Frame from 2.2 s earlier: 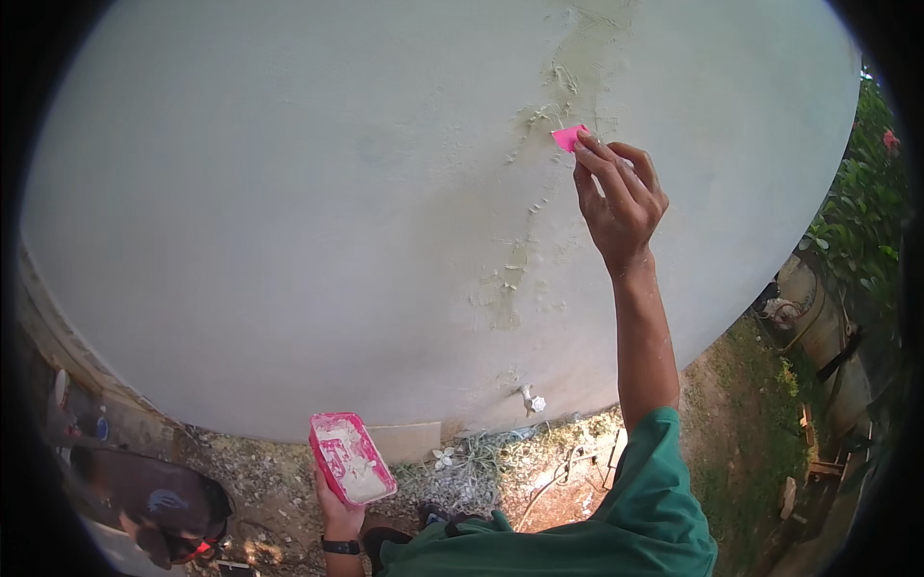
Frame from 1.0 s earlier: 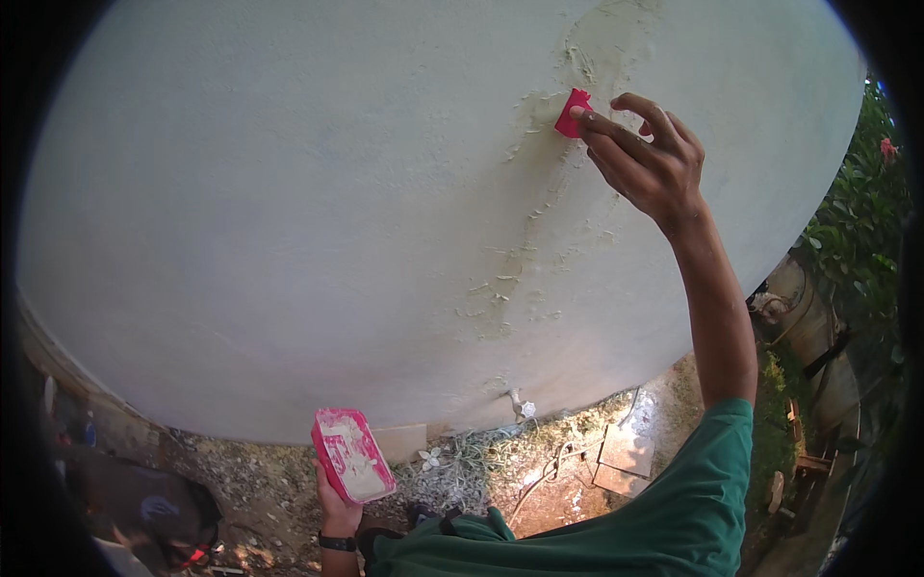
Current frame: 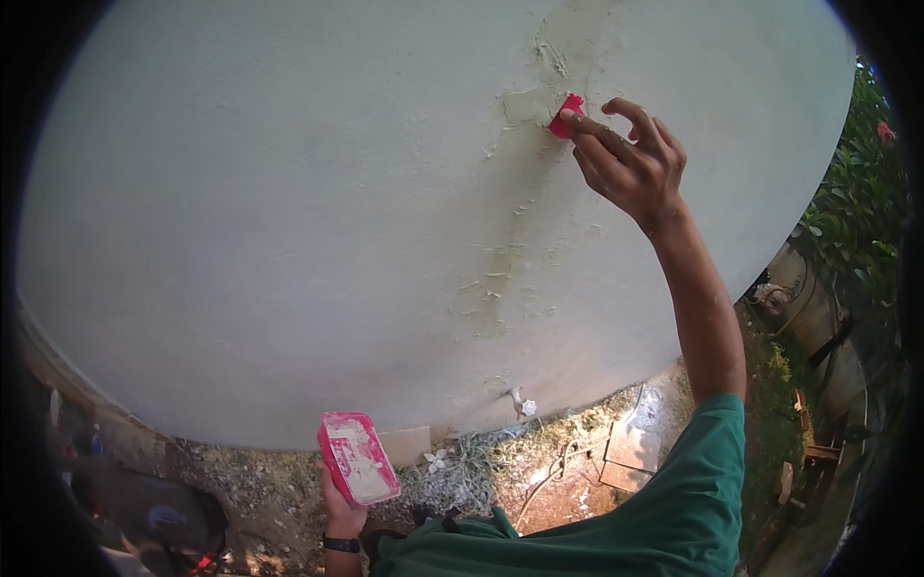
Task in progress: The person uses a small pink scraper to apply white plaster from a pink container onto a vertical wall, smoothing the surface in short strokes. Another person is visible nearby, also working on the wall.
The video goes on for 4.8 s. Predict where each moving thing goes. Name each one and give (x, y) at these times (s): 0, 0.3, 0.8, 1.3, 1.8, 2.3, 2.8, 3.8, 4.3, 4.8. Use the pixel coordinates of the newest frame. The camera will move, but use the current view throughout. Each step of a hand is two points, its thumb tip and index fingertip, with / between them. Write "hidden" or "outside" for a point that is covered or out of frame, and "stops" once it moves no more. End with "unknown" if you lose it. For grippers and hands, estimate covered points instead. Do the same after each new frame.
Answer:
small pink scraper: (566, 117) (584, 106) (577, 45) (550, 59) (573, 75) (551, 75) (588, 62) (531, 143) (518, 144) (538, 193)
pink plaster container: (358, 459) (359, 466) (352, 474) (359, 470) (358, 471) (360, 471) (358, 478) (370, 476) stops
left hand: (315, 462)/(342, 446) (315, 470)/(343, 453) (309, 479)/(336, 461) (315, 474)/(344, 455) (315, 476)/(343, 457) (316, 475)/(345, 457) (315, 484)/(342, 463) (326, 480)/(354, 462) (324, 485)/(351, 467) unknown
right hand: (590, 124)/(588, 141) (602, 115)/(599, 116) (585, 60)/(587, 62) (567, 77)/(562, 78) (588, 87)/(585, 90) (560, 95)/(548, 87) (601, 81)/(597, 80) (550, 153)/(542, 151) (522, 162)/(521, 168) (548, 200)/(551, 193)

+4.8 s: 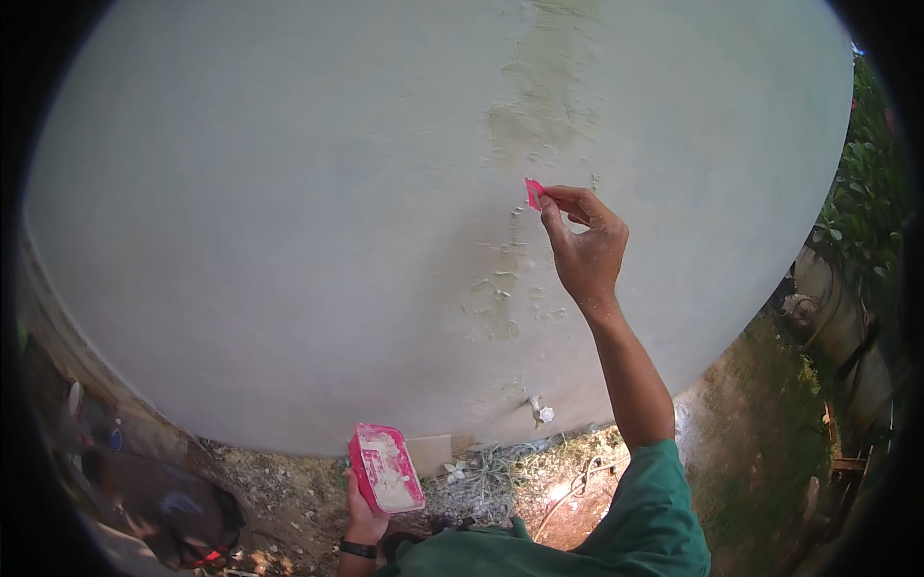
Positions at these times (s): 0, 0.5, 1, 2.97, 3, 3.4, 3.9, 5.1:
small pink scraper: (536, 193) (546, 209) (598, 63) (523, 62) (520, 71) (525, 109) outside (548, 437)
pink plaster container: (382, 473) (382, 470) (384, 466) (387, 471) (387, 471) (388, 470) (387, 469) (360, 502)
right hand: (545, 199)/(547, 193) (560, 205)/(552, 198) (610, 70)/(607, 59) (537, 69)/(525, 59) (533, 78)/(524, 68) (549, 115)/(539, 109) outside (547, 431)/(551, 429)

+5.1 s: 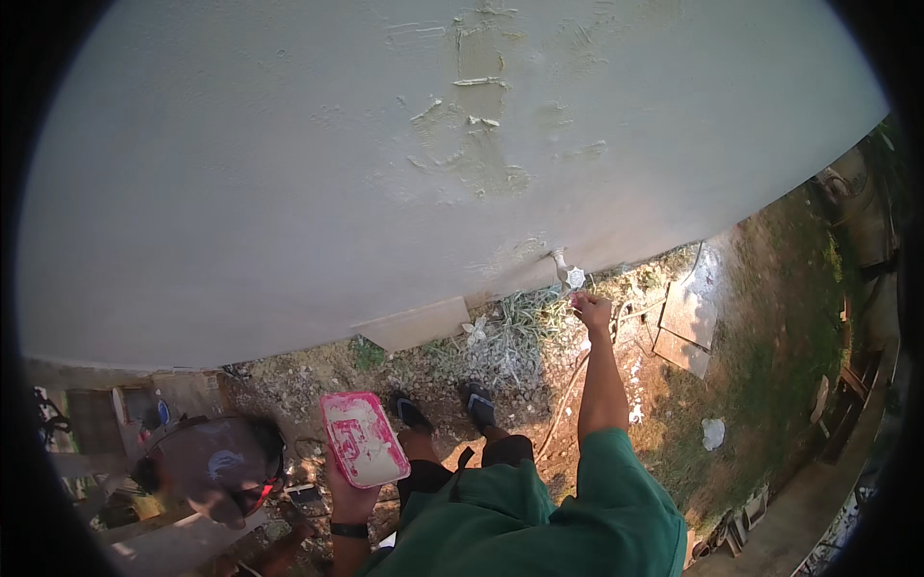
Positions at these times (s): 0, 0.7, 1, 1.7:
right hand: (576, 294)/(579, 290) (560, 289)/(559, 287) (565, 292)/(569, 287) (572, 294)/(582, 275)

